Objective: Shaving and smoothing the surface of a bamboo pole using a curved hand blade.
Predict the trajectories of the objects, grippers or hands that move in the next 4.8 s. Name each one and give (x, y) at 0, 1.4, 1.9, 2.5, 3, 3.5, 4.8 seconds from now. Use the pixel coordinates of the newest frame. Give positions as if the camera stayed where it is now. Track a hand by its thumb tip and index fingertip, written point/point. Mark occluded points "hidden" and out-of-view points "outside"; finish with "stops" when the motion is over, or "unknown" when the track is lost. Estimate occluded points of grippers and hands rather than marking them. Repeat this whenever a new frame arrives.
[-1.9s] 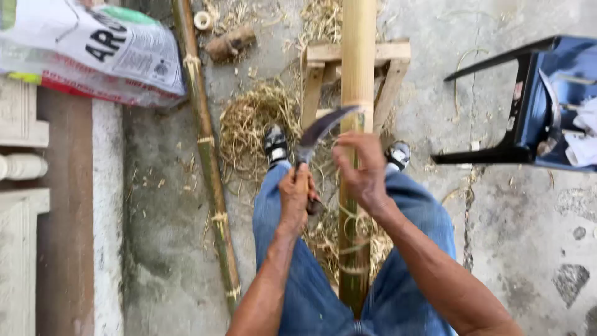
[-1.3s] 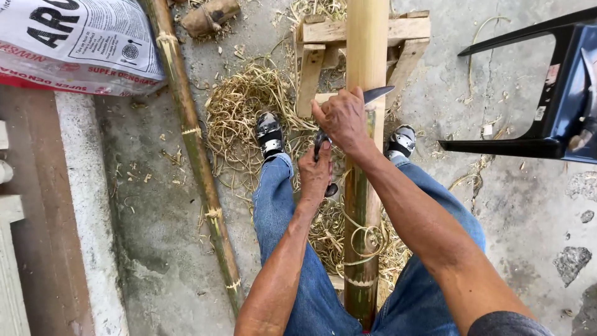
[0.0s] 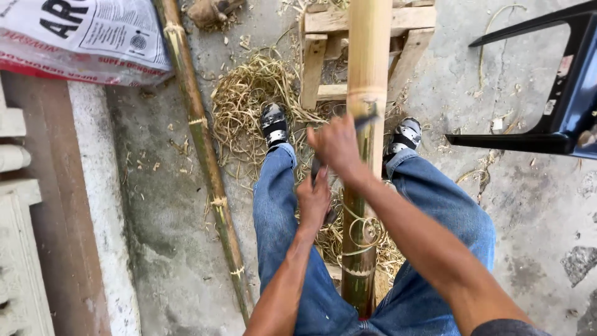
curved hand blade with wooden handle: (318, 161) (328, 135) (317, 169) (329, 136) (320, 146) (320, 143) (309, 173)
left hand: (325, 172)/(329, 183) (332, 145)/(336, 161) (320, 178)/(323, 195) (336, 145)/(337, 159) (323, 154)/(324, 173) (328, 152)/(328, 166) (311, 191)/(314, 206)
right hand: (315, 135)/(326, 142) (315, 104)/(335, 124) (307, 135)/(327, 153) (317, 106)/(335, 125) (307, 120)/(330, 139) (309, 116)/(327, 132) (342, 145)/(347, 137)

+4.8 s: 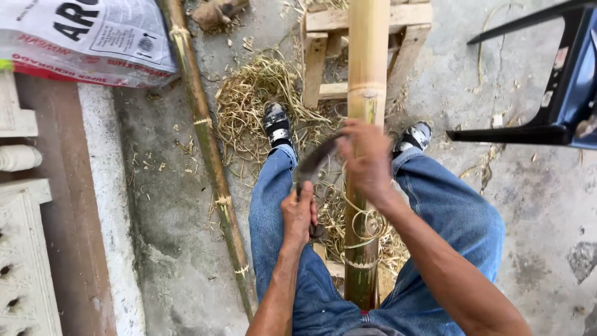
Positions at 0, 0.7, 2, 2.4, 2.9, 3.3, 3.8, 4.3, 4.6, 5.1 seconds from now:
curved hand blade with wooden handle: (307, 170) (290, 172) (319, 138) (317, 140) (316, 146) (301, 170) (321, 138) (311, 166) (320, 142) (308, 168)
thick, partly shaved bamboo pole: (367, 104) (363, 125) (368, 82) stops
left hand: (309, 187)/(312, 202) (297, 184)/(302, 193) (322, 150)/(324, 164) (323, 152)/(324, 163) (321, 161)/(323, 174) (308, 192)/(311, 208) (325, 151)/(323, 162) (314, 192)/(317, 208) (325, 157)/(325, 170) (314, 185)/(316, 203)
right hand: (338, 140)/(342, 133) (344, 180)/(374, 167) (305, 110)/(325, 121) (306, 110)/(325, 122) (303, 115)/(320, 125) (288, 143)/(306, 153) (309, 107)/(329, 118) (300, 136)/(318, 150) (309, 112)/(329, 126) (296, 139)/(317, 150)

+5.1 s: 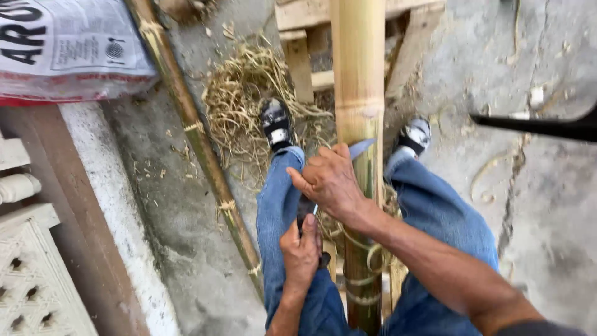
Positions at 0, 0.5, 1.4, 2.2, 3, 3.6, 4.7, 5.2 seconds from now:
curved hand blade with wooden handle: (306, 203) (323, 179) (318, 184) (309, 179) (315, 183) (318, 167) (303, 197) (310, 186)
left hand: (313, 220)/(318, 236) (330, 190)/(329, 198) (325, 194)/(324, 201) (316, 195)/(318, 204) (321, 192)/(322, 199) (322, 181)/(324, 189) (307, 206)/(311, 222) (314, 198)/(314, 209)
right hand: (288, 176)/(314, 185) (304, 147)/(329, 157) (299, 153)/(325, 166) (293, 150)/(318, 161) (297, 151)/(322, 164) (300, 135)/(327, 147) (292, 170)/(313, 178) (297, 158)/(322, 171)

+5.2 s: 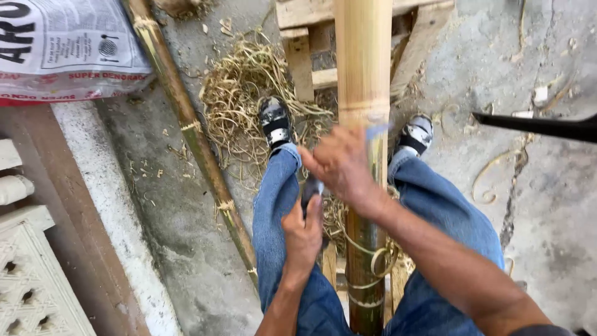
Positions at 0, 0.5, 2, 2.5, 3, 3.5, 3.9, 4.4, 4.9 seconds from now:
curved hand blade with wooden handle: (312, 184) (311, 175) (216, 192) (215, 216) (214, 198) (212, 213) (224, 214) (232, 275) (348, 149)
left hand: (317, 196)/(317, 207) (318, 186)/(318, 194) (245, 222)/(234, 222) (232, 227)/(222, 223) (252, 226)/(239, 227) (256, 240)/(246, 238) (259, 240)/(246, 241) (253, 289)/(242, 288) (334, 172)/(320, 183)
right hand: (299, 155)/(325, 168) (293, 146)/(319, 154) (338, 205)/(378, 187) (380, 216)/(387, 195) (492, 225)/(516, 207) (520, 224)/(555, 203) (523, 218)/(558, 198) (560, 192)/(577, 172) (390, 150)/(394, 134)

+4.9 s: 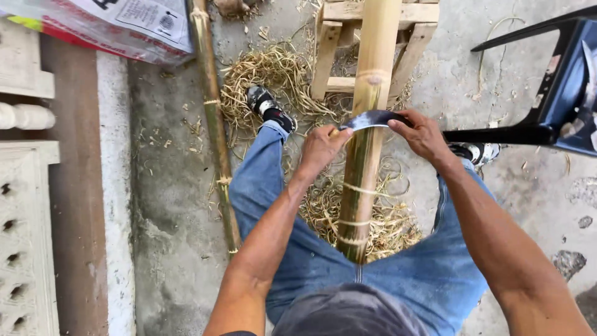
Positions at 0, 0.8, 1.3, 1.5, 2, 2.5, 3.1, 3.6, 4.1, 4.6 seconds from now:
curved hand blade with wooden handle: (362, 120) (374, 95) (381, 62) (381, 72) (376, 101) (378, 97) (364, 187) (375, 76) (370, 156) (367, 113)
left hand: (351, 134)/(336, 147) (364, 101)/(347, 113) (370, 70)/(351, 82) (370, 78)/(352, 88) (368, 105)/(348, 113) (373, 103)/(352, 107) (361, 196)/(343, 191) (360, 83)/(348, 91) (357, 161)/(344, 164) (353, 119)/(340, 125)
right hand: (393, 124)/(395, 117) (401, 98)/(408, 107) (403, 69)/(408, 69) (402, 81)/(412, 83) (395, 108)/(397, 105) (393, 107)/(404, 109) (387, 193)/(391, 195) (394, 82)/(404, 86) (390, 163)/(401, 171) (392, 121)/(395, 123)

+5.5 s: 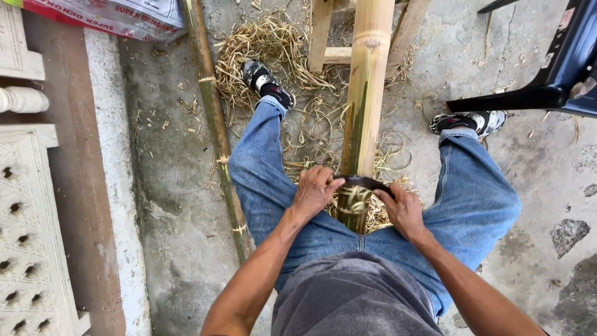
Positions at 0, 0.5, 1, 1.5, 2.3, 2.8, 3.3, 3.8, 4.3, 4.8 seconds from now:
curved hand blade with wooden handle: (355, 180) (361, 34) (357, 148) (362, 53) (347, 163) (374, 45) (367, 173) (370, 74) (372, 114) (363, 161)
left hand: (343, 177)/(330, 180) (348, 48)/(337, 54) (342, 154)/(333, 156) (347, 58)/(335, 68) (336, 168)/(321, 172) (360, 51)/(347, 60) (358, 178)/(344, 180) (354, 83)/(344, 89) (357, 121)/(347, 123) (351, 166)/(342, 160)
right hand: (379, 192)/(387, 198) (389, 36)/(400, 39) (383, 155)/(390, 161) (389, 54)/(397, 59) (373, 173)/(381, 178) (400, 49)/(407, 53) (387, 179)/(393, 183) (394, 75)/(395, 75) (393, 120)/(407, 126) (388, 168)/(390, 171)

